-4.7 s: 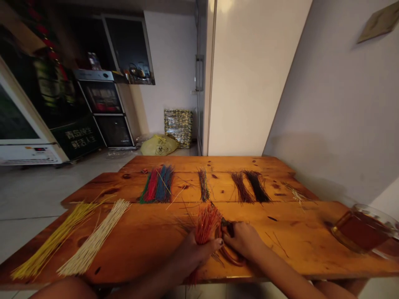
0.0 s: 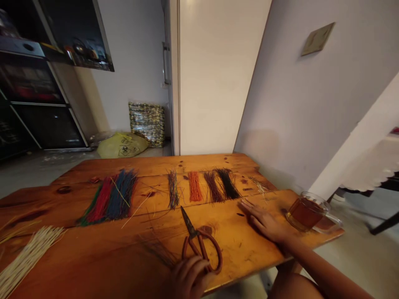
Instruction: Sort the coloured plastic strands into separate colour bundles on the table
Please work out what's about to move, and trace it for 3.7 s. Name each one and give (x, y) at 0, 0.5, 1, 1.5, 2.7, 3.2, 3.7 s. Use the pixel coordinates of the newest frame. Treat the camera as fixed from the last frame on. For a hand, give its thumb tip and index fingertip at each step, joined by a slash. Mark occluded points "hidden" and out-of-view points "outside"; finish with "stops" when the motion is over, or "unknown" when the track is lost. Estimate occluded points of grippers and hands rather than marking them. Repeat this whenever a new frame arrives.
right hand: (249, 219)/(240, 206) (228, 244)/(216, 228) (244, 248)/(233, 230) (251, 213)/(247, 205) (257, 197)/(256, 194) (250, 199)/(250, 191) (216, 192)/(221, 182)

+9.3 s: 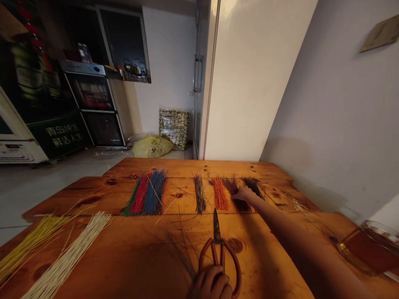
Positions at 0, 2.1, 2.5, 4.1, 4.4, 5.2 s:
brown strand bundle: (237, 192) hidden (271, 201) (189, 298) outside outside

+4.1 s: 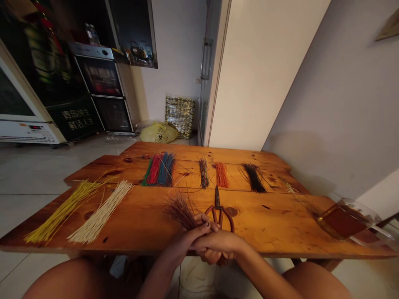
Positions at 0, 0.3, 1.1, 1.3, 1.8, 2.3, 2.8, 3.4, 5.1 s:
brown strand bundle: (196, 229) (190, 228) (193, 233) (193, 233) (188, 225) (181, 221) (165, 228) (176, 226) (232, 213)
left hand: (209, 224)/(212, 231) (193, 206)/(190, 226) (205, 218)/(193, 235) (207, 219)/(195, 236) (196, 208)/(189, 220) (179, 200)/(181, 219) (164, 208)/(170, 237) (185, 208)/(181, 235) (230, 237)/(232, 239)
right hand: (192, 249)/(204, 249) (187, 244)/(198, 248) (201, 205)/(199, 207) (201, 204)/(199, 211) (223, 187)/(217, 185) (195, 223)/(199, 221) (203, 208)/(189, 211) (205, 214)/(195, 213) (233, 188)/(236, 201)

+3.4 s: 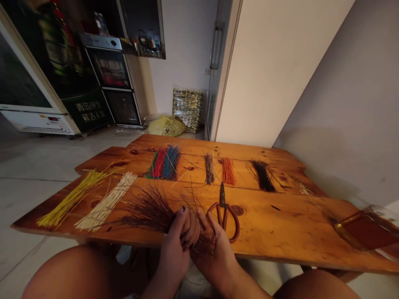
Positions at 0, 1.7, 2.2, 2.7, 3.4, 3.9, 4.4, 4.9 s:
brown strand bundle: (176, 225) (238, 214) (245, 211) (233, 215) (234, 213) (228, 213) (216, 215) (177, 229)
left hand: (186, 207)/(180, 236) (235, 241)/(237, 242) unknown
right hand: (208, 213)/(197, 212) (240, 187)/(243, 202) (252, 192)/(258, 211) (231, 200)/(239, 220) (220, 207)/(229, 225) (205, 217)/(214, 232) (201, 219)/(211, 243) (175, 262)/(190, 273)

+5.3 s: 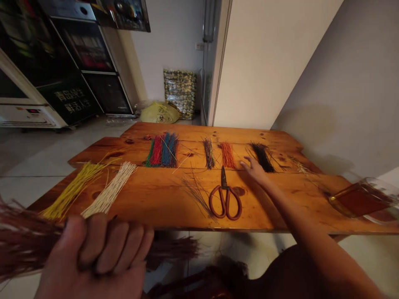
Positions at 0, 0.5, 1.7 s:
brown strand bundle: (161, 221) (125, 235) (218, 216)
right hand: (241, 163)/(242, 160) (233, 159)/(232, 155) (217, 169)/(228, 187)

